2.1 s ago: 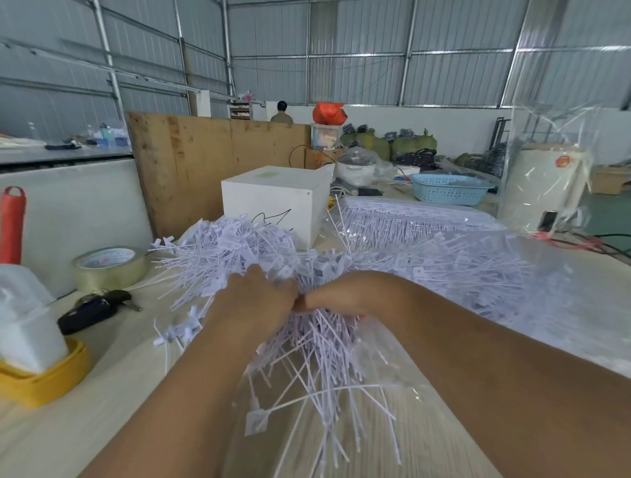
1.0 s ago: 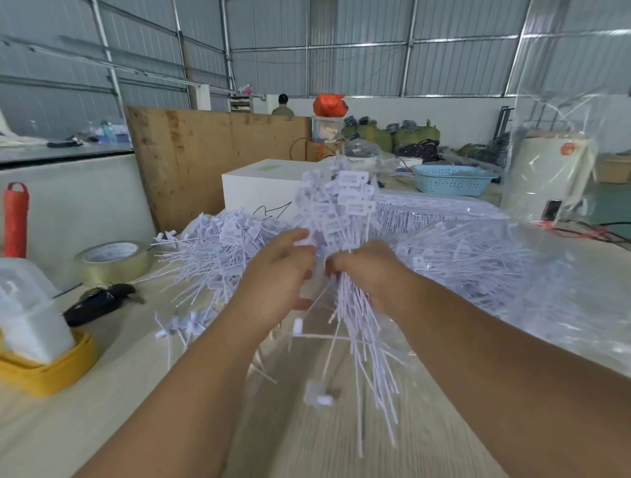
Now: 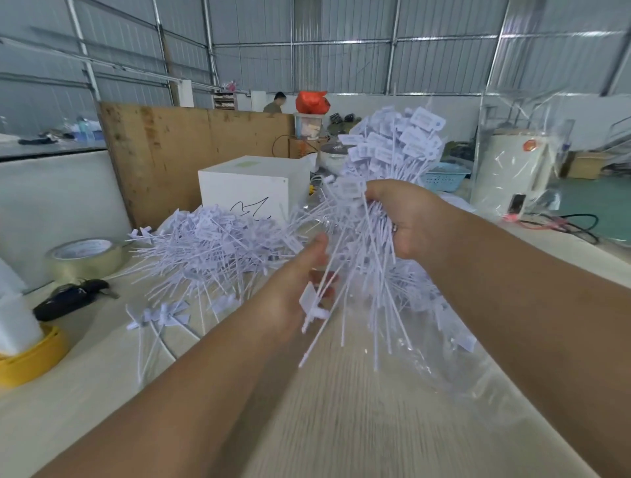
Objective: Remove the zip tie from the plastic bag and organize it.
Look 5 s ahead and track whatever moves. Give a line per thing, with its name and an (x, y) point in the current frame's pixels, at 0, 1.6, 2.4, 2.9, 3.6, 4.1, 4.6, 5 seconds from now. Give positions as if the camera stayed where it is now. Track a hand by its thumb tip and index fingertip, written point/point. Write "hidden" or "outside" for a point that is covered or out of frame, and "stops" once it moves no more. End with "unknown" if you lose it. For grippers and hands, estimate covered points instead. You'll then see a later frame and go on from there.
large bunch of white zip ties: (380, 192) (475, 226) (485, 205) (441, 303) (432, 299) (426, 318) (420, 347) (414, 315)
clear plastic bag of zip ties: (414, 291) (452, 292) (443, 289) (461, 259) (472, 255) (450, 257) (424, 261) (445, 256)
left hand: (326, 237)/(340, 266) (390, 300)/(389, 314) (386, 303)/(368, 305) (347, 238)/(357, 244) (400, 197)/(394, 235) (355, 196)/(371, 193) (314, 220)/(333, 219) (433, 199)/(437, 214)
right hand: (352, 205)/(349, 205) (482, 287)/(471, 259) (487, 263)/(504, 220) (494, 366)/(459, 301) (492, 327)/(476, 291) (454, 352)/(451, 255) (506, 358)/(439, 284) (447, 338)/(437, 269)

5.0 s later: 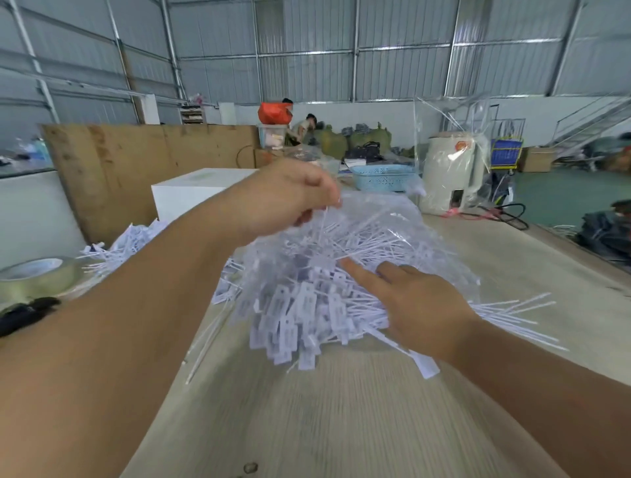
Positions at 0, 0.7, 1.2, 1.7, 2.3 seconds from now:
large bunch of white zip ties: (340, 301) (363, 285) (345, 264) (334, 253) (313, 254)
clear plastic bag of zip ties: (365, 246) (349, 246) (347, 260) (347, 254) (332, 263)
left hand: (337, 197)/(339, 210) (345, 257)/(342, 262) (310, 294)/(297, 269) (339, 331)/(337, 335) (353, 382)/(328, 402)
right hand: (376, 320)/(349, 257) (386, 265)/(372, 222) (380, 277)/(381, 282) (367, 280)/(372, 248) (348, 269)/(350, 245)

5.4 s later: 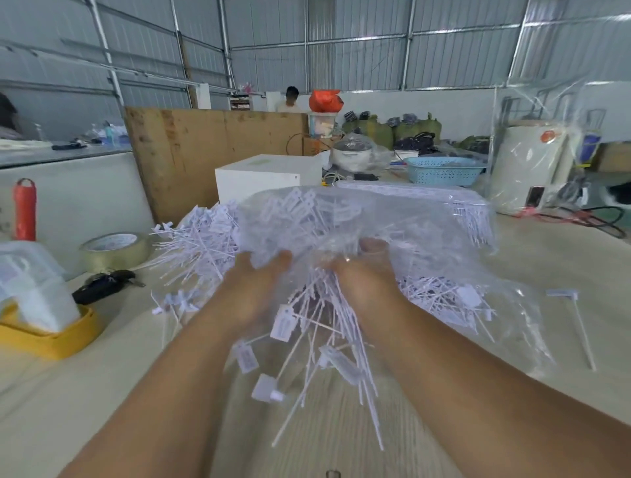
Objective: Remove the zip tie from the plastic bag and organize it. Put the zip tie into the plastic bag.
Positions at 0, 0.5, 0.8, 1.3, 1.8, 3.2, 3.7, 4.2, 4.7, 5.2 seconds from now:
large bunch of white zip ties: (320, 271) (301, 256) (326, 273) (339, 262) (331, 250) hidden hidden hidden hidden hidden
clear plastic bag of zip ties: (404, 256) (393, 265) (398, 253) (405, 268) (402, 269) (444, 288) (442, 290) (435, 286) (439, 279) (427, 277)
left hand: (275, 253)/(253, 252) (323, 288)/(305, 275) (322, 285)/(290, 267) (372, 367)/(350, 278) (317, 293)/(328, 264) (341, 331)/(307, 258) (321, 276)/(321, 288) (343, 332)/(321, 312) (341, 335)/(321, 291) (445, 315)/(408, 315)

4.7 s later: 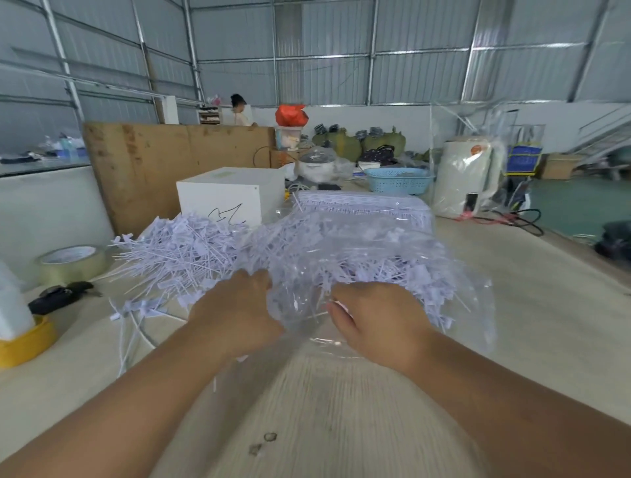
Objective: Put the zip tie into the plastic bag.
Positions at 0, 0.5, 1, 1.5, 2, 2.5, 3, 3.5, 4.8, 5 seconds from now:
clear plastic bag of zip ties: (365, 271) (343, 267) (330, 276) (317, 277) (332, 280) (364, 272) (364, 263) (362, 278) (408, 274) (408, 274)
left hand: (284, 324)/(268, 288) (369, 301)/(341, 303) (401, 297)/(390, 288) (452, 307)/(449, 299) (402, 319)/(367, 250) (264, 228)/(266, 247) (290, 233)/(281, 266) (289, 300)/(280, 278) (255, 295)/(271, 287) (276, 301)/(285, 271)
right hand: (332, 304)/(345, 314) (440, 272)/(451, 232) (457, 288)/(455, 299) (469, 324)/(475, 324) (494, 275)/(475, 253) (348, 347)/(324, 352) (310, 297)/(313, 308) (362, 294)/(373, 246) (277, 300)/(291, 305) (273, 305)/(279, 304)

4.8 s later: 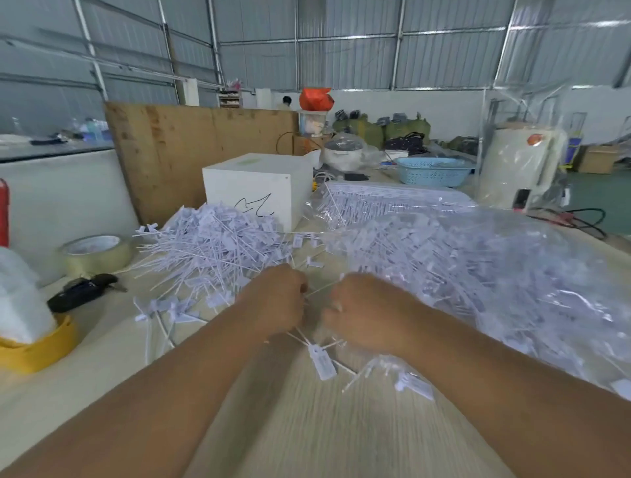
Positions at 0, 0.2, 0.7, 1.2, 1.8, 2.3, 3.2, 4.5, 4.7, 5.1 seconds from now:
clear plastic bag of zip ties: (473, 281) (473, 281) (473, 281) (473, 281) (473, 281) (473, 281) (447, 273) (476, 273) (480, 274) (478, 279)
small handful of white zip ties: hidden hidden hidden (277, 307) (277, 307) (271, 302) (303, 321) (398, 309) (405, 305) hidden
left hand: (291, 299)/(307, 290) (315, 308)/(323, 274) (271, 270)/(252, 252) (235, 249)/(213, 231) (253, 272)/(228, 247) (224, 300)/(220, 266) (310, 303)/(308, 308) (405, 308)/(423, 312) (412, 301)/(397, 275) (437, 311)/(435, 261)
right hand: (320, 311)/(334, 316) (312, 314)/(318, 312) (294, 352)/(303, 307) (305, 293)/(295, 290) (312, 321)/(316, 316) (283, 278)/(283, 284) (316, 277)/(320, 255) (409, 295)/(417, 306) (441, 345)/(434, 327) (438, 336)/(432, 317)

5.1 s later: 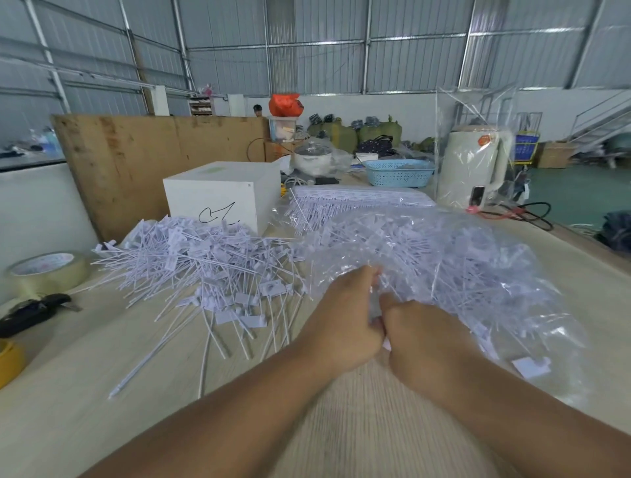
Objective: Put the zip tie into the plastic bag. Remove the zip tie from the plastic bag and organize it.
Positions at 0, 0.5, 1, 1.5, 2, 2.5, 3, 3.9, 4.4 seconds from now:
clear plastic bag of zip ties: (434, 276) (439, 276) (430, 276) (417, 271) (398, 267) stops
bunch of white zip ties: (235, 281) (235, 281) (235, 281) (235, 281) (243, 283) (242, 283) (255, 283) (268, 261) (294, 240)
left hand: (388, 309)/(385, 262) (383, 319)/(386, 273) (384, 319)/(366, 245) (333, 303)/(339, 309) (241, 300)/(214, 280) (212, 269)/(202, 271) (245, 292)/(249, 294) (268, 302)/(293, 272) (272, 299)/(269, 295)
right hand: (390, 333)/(384, 316) (400, 355)/(393, 351) (376, 314)/(396, 340) (381, 283)/(411, 288) (251, 273)/(268, 283) (240, 262)/(283, 270) (229, 269)/(257, 293) (264, 270)/(268, 275) (282, 258)/(296, 253)

